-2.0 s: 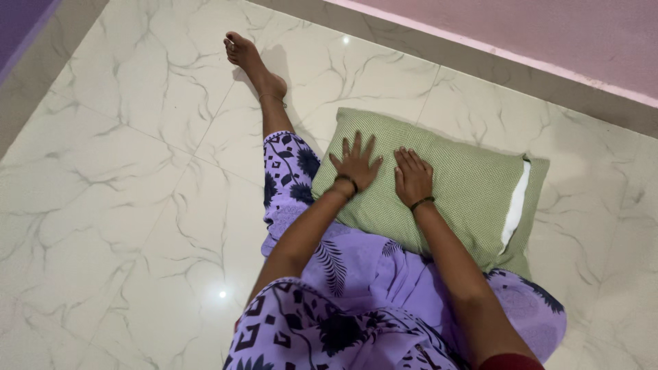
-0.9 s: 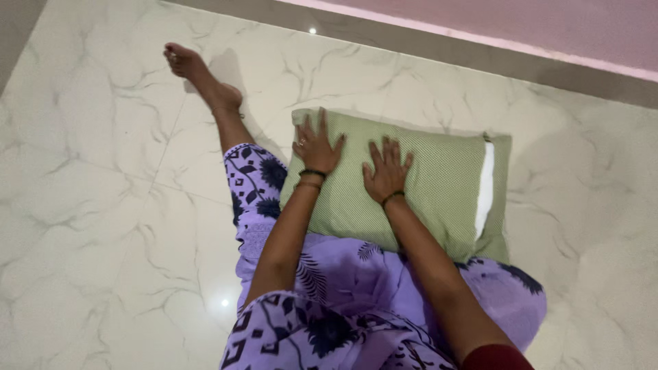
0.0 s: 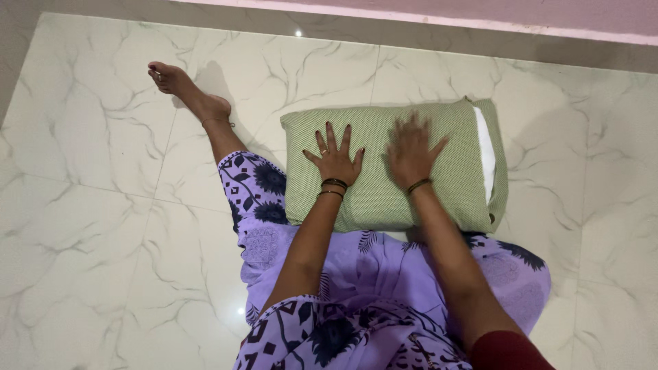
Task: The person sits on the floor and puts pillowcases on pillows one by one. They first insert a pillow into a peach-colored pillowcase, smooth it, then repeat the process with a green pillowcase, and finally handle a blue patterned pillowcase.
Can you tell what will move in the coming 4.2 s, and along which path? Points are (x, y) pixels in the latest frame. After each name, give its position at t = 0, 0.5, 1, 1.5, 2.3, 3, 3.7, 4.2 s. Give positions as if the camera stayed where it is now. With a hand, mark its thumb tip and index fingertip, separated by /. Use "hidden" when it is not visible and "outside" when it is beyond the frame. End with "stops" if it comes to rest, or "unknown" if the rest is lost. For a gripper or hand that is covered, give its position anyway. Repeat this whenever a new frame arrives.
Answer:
left hand: (362, 150)/(347, 126) (361, 147)/(348, 124) (364, 146)/(350, 122) (339, 166)/(318, 143) (363, 178)/(342, 153) (316, 175)/(290, 165) stops
right hand: (390, 144)/(402, 119) (364, 172)/(372, 147) (412, 170)/(424, 148) (410, 169)/(421, 147) (417, 169)/(431, 146) (489, 156)/(506, 148) (481, 142)/(477, 137) (434, 133)/(454, 111)

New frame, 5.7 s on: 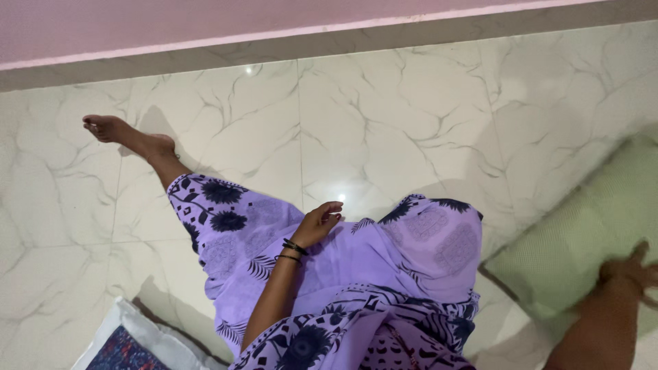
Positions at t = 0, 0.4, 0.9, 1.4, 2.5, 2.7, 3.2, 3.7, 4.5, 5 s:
pillow in green pillowcase: (601, 247) (578, 309) (542, 309) stops
white pillow: (139, 347) (139, 347) (139, 347) outside (188, 215) (279, 160) (318, 147) (307, 142) stops
blue floral pillowcase: (123, 356) (123, 356) (123, 356) outside (155, 249) (267, 161) (310, 139) (308, 130) (261, 159) (262, 157)
left hand: (338, 217)/(341, 204) (328, 233)/(331, 220) (145, 313)/(122, 314) outside (152, 204)/(140, 209) (235, 153)/(224, 163) (289, 190)/(275, 184) (295, 195)/(273, 183) outside outside
right hand: (599, 259)/(653, 234) (590, 266)/(626, 261) (380, 189)/(376, 182) (225, 366)/(218, 338) (262, 219)/(261, 199) (334, 145)/(337, 136) (375, 159)/(381, 159) (381, 153)/(382, 154) (315, 212)/(304, 207) (320, 208)/(307, 203)

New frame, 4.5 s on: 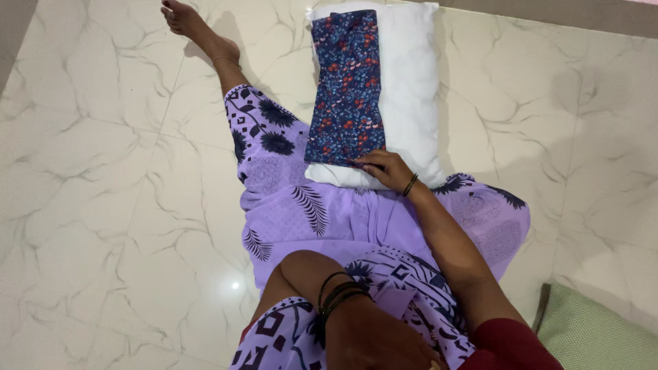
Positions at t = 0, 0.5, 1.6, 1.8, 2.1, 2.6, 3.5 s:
blue floral pillowcase: (347, 90) (348, 90) (347, 111) (348, 112) (333, 97) (377, 82) (374, 86)
left hand: outside/(398, 367) (349, 346)/(378, 350) (227, 158)/(229, 145) (218, 156)/(226, 142) (189, 125)/(202, 105) (405, 233)/(405, 214) (324, 136)/(310, 118)
right hand: (365, 168)/(357, 160) (371, 167)/(360, 158) (479, 124)/(478, 119) (489, 117)/(485, 113) (466, 25)/(458, 26) outside (428, 124)/(427, 114)

